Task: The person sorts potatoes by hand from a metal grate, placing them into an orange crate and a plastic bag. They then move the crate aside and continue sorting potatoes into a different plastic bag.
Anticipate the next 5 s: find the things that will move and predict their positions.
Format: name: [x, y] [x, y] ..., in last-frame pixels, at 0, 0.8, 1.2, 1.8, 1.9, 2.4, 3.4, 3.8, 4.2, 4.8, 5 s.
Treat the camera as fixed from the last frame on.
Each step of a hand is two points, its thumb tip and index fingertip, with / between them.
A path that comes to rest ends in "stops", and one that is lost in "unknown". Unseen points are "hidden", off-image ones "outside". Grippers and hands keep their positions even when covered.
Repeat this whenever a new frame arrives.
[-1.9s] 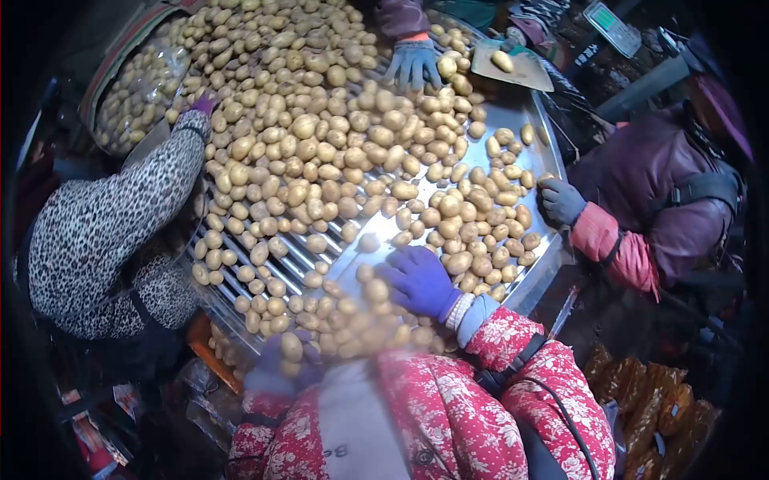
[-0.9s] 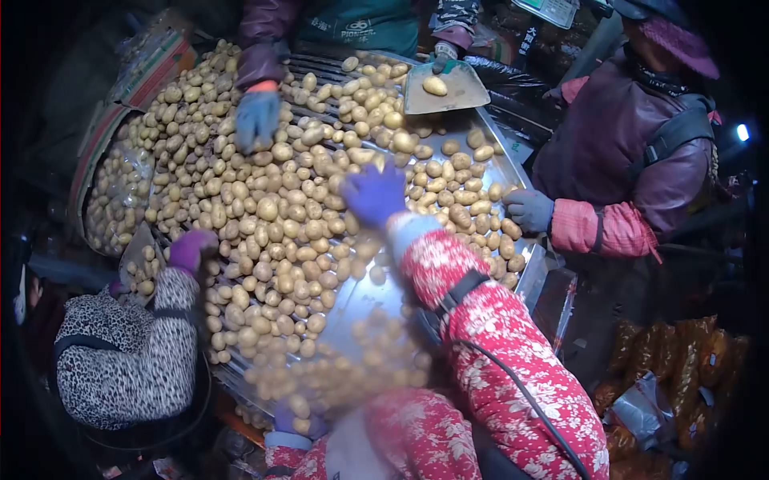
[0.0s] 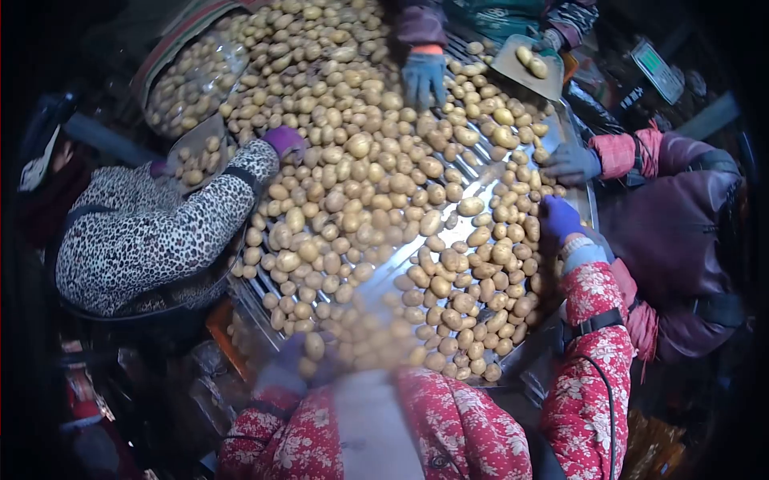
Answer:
handful of potatoes: [312, 350] [299, 340] [303, 339] [310, 348] [307, 345] [300, 343] [317, 349] [315, 354] [328, 351] [321, 348] [321, 349]
pair of potatoes: hidden [521, 201] [437, 215] [405, 191] [359, 272] hidden hidden hidden hidden hidden hidden
few potatoes: hidden hidden hidden hidden hidden [417, 211] [407, 241] hidden hidden hidden hidden
left hand: [294, 331]/[325, 337] [278, 324]/[305, 320] [284, 314]/[321, 306] [289, 320]/[323, 311] [298, 315]/[329, 306] [324, 327]/[317, 309] [295, 335]/[313, 327] [297, 337]/[314, 329] [300, 337]/[316, 330] [298, 339]/[314, 331] [296, 344]/[312, 334]
right hand: [540, 214]/[543, 205] [513, 210]/[520, 187] [425, 232]/[429, 203] [399, 211]/[395, 181] [369, 276]/[360, 240] [410, 223]/[411, 200] [405, 257]/[411, 228] [343, 348]/[334, 332] [505, 265]/[504, 238] [486, 172]/[492, 157] [501, 178]/[492, 174]

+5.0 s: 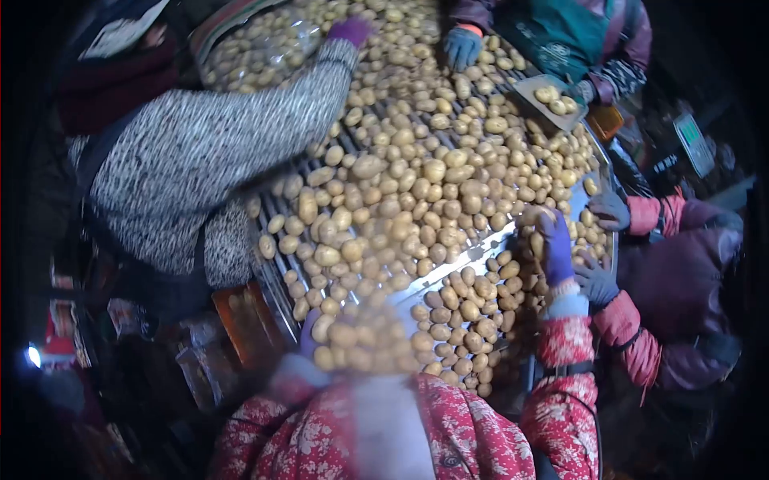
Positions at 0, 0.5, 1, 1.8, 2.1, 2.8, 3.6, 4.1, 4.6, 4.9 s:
handful of potatoes: [342, 344] [307, 349] [219, 444] [236, 437] [214, 479] hidden hidden hidden hidden hidden
few potatoes: [535, 230] [417, 321] [306, 352] [238, 414] [260, 402] [220, 412] hidden hidden hidden hidden
handful of potatoes: hidden hidden hidden hidden hidden hidden hidden [306, 310] [260, 367] [265, 377]
left hand: [320, 335]/[336, 329] [303, 326]/[320, 316] [208, 441]/[209, 431] [220, 435]/[222, 421] [202, 461]/[204, 455] [205, 404]/[210, 393] [262, 338]/[288, 336] [304, 340]/[310, 329] [261, 359]/[271, 340] [281, 384]/[268, 344]
right hand: [541, 220]/[532, 215] [427, 292]/[400, 302] [292, 323]/[286, 347] [220, 415]/[222, 403] [242, 399]/[245, 392] [248, 384]/[249, 376] [296, 282]/[283, 251] [301, 318]/[305, 291] [304, 257]/[306, 234] [306, 288]/[295, 257]

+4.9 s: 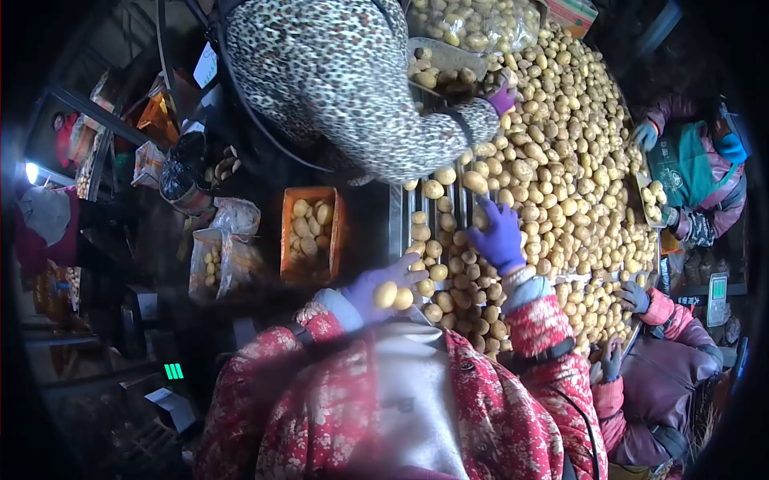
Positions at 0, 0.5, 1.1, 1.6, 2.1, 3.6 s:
handful of potatoes: [393, 296] [384, 294] [283, 299] [175, 385] hidden hidden
pair of potatoes: hidden [434, 189] [473, 234] [387, 262] [266, 343] hidden
left hand: [410, 310]/[423, 264] [381, 284]/[398, 271] [258, 288]/[277, 272] [183, 336]/[188, 326] [252, 337]/[260, 321] [402, 239]/[419, 240]
right hand: [469, 231]/[476, 200] [430, 208]/[434, 179] [477, 229]/[474, 219] [384, 251]/[380, 246] [322, 321]/[306, 301] [482, 195]/[494, 174]

